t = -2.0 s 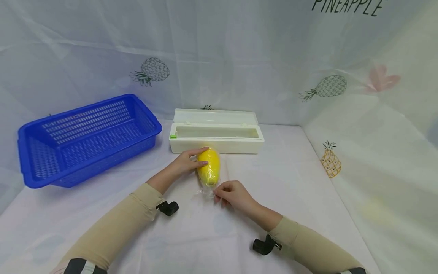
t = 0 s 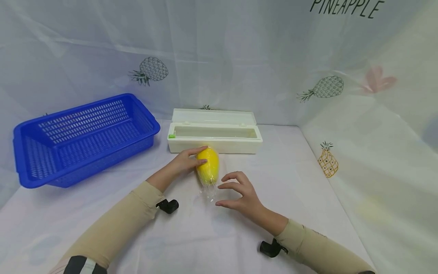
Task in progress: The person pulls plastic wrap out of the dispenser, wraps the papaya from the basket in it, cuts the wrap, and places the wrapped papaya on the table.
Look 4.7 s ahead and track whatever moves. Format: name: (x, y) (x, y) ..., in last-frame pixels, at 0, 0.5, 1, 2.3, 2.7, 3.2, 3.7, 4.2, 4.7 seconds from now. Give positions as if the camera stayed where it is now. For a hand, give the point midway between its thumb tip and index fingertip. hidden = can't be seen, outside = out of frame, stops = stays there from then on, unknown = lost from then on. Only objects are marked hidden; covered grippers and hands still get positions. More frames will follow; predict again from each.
left hand: (207, 154) (208, 154) (203, 156) (201, 196) (204, 185) (206, 178) (207, 173) (210, 167) (210, 162)
right hand: (217, 200) (212, 198) (214, 194) (213, 200) (211, 198) (211, 179) (212, 168) (214, 163) (212, 158)

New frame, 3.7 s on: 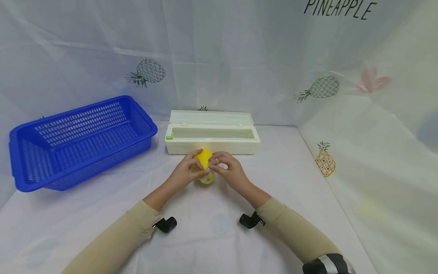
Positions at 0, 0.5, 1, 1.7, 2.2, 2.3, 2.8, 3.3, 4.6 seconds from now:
yellow papaya in clear plastic wrap: (205, 166) (207, 165) (206, 167) (205, 170) (204, 169) (203, 169) (200, 171) (206, 166) (211, 158)
left hand: (205, 174) (207, 168) (207, 163) (205, 163) (200, 162) (199, 163) (196, 168) (195, 163) (199, 154)
right hand: (210, 168) (211, 164) (210, 159) (208, 165) (212, 166) (212, 168) (208, 174) (215, 168) (221, 157)

